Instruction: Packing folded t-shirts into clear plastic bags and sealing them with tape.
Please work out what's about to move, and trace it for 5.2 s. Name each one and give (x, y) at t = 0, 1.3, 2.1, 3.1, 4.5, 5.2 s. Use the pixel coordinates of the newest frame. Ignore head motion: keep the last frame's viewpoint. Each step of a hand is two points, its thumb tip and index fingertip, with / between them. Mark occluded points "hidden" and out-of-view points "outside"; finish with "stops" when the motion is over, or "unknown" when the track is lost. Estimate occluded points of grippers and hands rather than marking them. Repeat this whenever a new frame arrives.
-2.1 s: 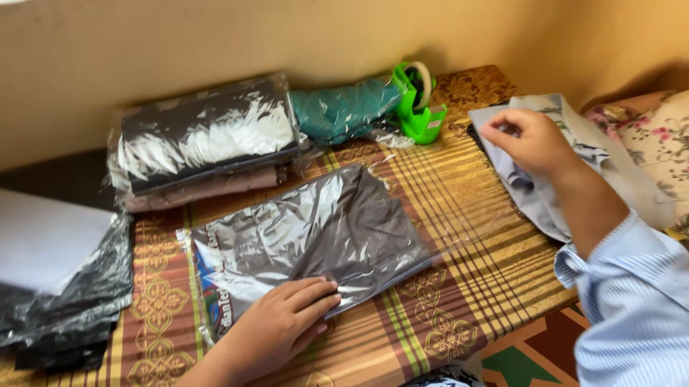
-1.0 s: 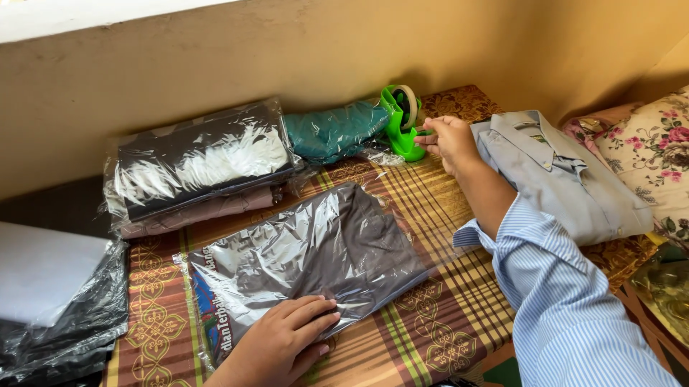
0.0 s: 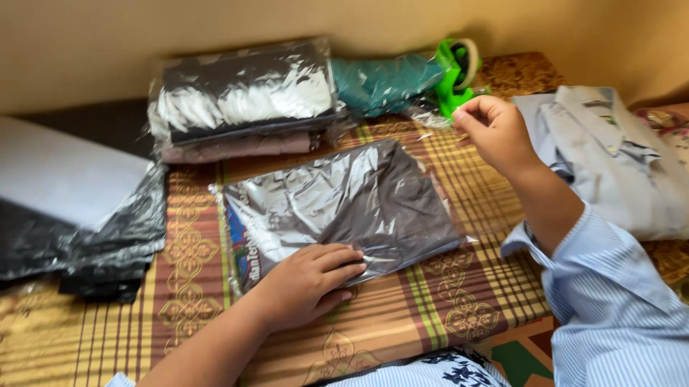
gray t-shirt in clear plastic bag: (340, 213) (333, 208) (333, 209) (333, 211) (325, 223) (335, 223)
left hand: (349, 294)/(361, 265) (331, 252)/(333, 236) (331, 254)/(336, 242) (340, 265)/(345, 244) (455, 294)/(442, 258) (457, 302)/(440, 244)
right hand: (459, 119)/(457, 120) (356, 233)/(351, 224) (353, 238)/(350, 232) (365, 220)/(356, 198) (534, 259)/(523, 243) (472, 216)/(468, 209)

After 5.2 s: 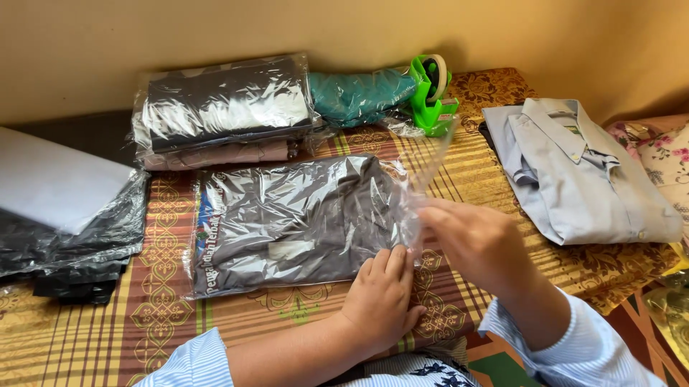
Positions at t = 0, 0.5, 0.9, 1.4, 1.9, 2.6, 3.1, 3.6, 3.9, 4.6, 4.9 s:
gray t-shirt in clear plastic bag: (301, 226) (298, 226) (299, 228) (299, 227) (299, 230) (297, 247) (294, 247) (295, 246) (297, 247) (300, 255) (294, 262)
left hand: (423, 305)/(406, 249) (421, 316)/(406, 264) (417, 317)/(418, 252) (416, 323)/(400, 253) (381, 327)/(367, 263) (289, 338)/(269, 304) (304, 295)/(290, 291) (286, 302)/(259, 260) (307, 328)/(302, 322) (287, 319)/(273, 319) (288, 322)/(275, 318)
right hand: (428, 217)/(423, 210) (371, 213)/(352, 205) (393, 147)/(384, 146) (371, 147)/(366, 147) (371, 162)/(367, 162) (391, 196)/(378, 189) (384, 194)/(378, 191) (381, 190)/(369, 183) (378, 194)/(375, 184) (327, 193)/(325, 175) (265, 191)/(280, 170)

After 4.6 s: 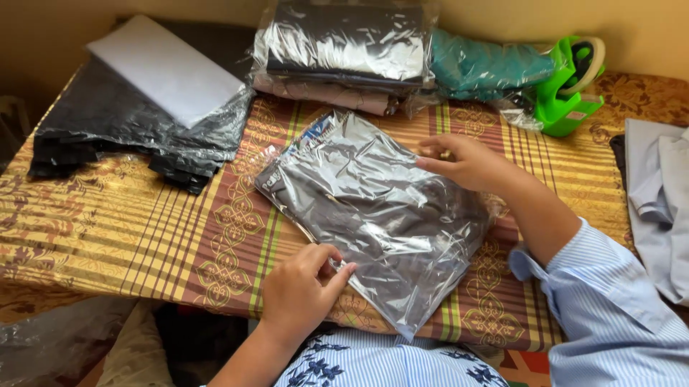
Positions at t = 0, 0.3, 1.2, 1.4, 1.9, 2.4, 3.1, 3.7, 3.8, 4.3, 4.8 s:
gray t-shirt in clear plastic bag: (377, 215) (368, 220) (460, 187) (469, 185) (473, 180) (474, 171) (475, 178) (477, 177) (477, 178) (478, 175) (479, 172)
left hand: (350, 269)/(337, 263) (350, 271)/(339, 263) (391, 199)/(390, 187) (406, 184)/(406, 172) (419, 181)/(417, 173) (450, 225)/(454, 179) (414, 173)/(395, 177) (415, 161)/(414, 149) (415, 162)/(417, 151) (416, 167)/(424, 162) (444, 199)/(462, 174)
right hand: (421, 164)/(422, 146) (360, 143)/(378, 128) (506, 118)/(511, 108) (533, 117)/(533, 114) (562, 197)/(555, 191) (560, 192)/(560, 195) (567, 195)/(564, 197) (574, 193)/(573, 195) (575, 192)/(575, 195) (565, 196)/(564, 194) (564, 198)/(563, 196)

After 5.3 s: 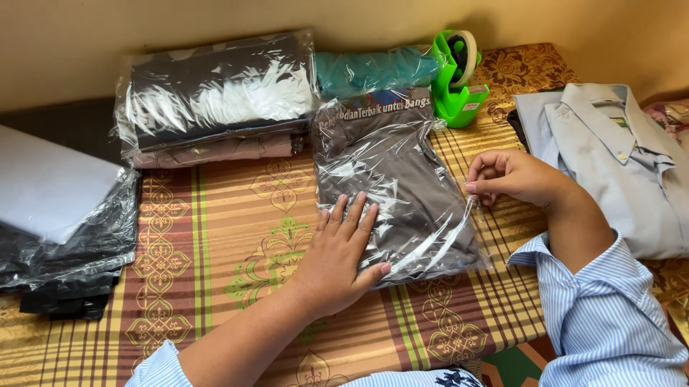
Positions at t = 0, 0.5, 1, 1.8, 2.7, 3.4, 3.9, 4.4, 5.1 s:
right hand: (473, 189)/(472, 188) (492, 110)/(491, 108) (468, 79)/(469, 90) (476, 106)/(475, 110) (392, 193)/(376, 158) outside (384, 180)/(383, 155) (390, 175)/(391, 153) (383, 180)/(387, 160)

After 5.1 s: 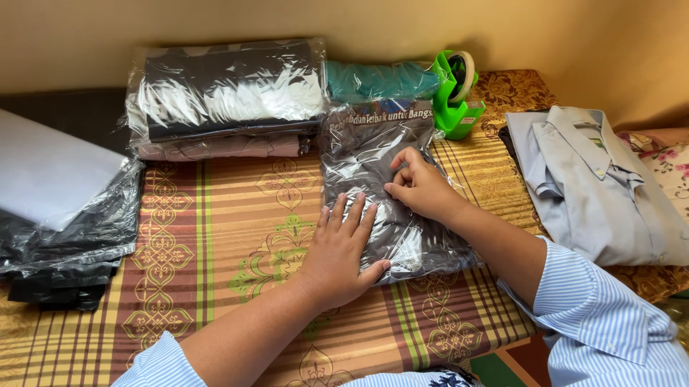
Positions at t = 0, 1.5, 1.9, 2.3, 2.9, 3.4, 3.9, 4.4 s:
gray t-shirt in clear plastic bag: (390, 193) (395, 205) (392, 207) (404, 255) (396, 233) (402, 234) stops
left hand: (388, 266)/(373, 207) (366, 258)/(366, 223) (309, 231)/(310, 213) (298, 222)/(301, 213) (308, 219)/(309, 199) (393, 251)/(374, 186) (390, 255)/(374, 197) (390, 258)/(374, 197)
right hand: (390, 189)/(395, 169) (436, 223)/(428, 207) (417, 282)/(394, 250) (439, 292)/(443, 297) (397, 199)/(390, 169) (415, 284)/(402, 200) (416, 287)/(400, 203) (413, 287)/(400, 210)

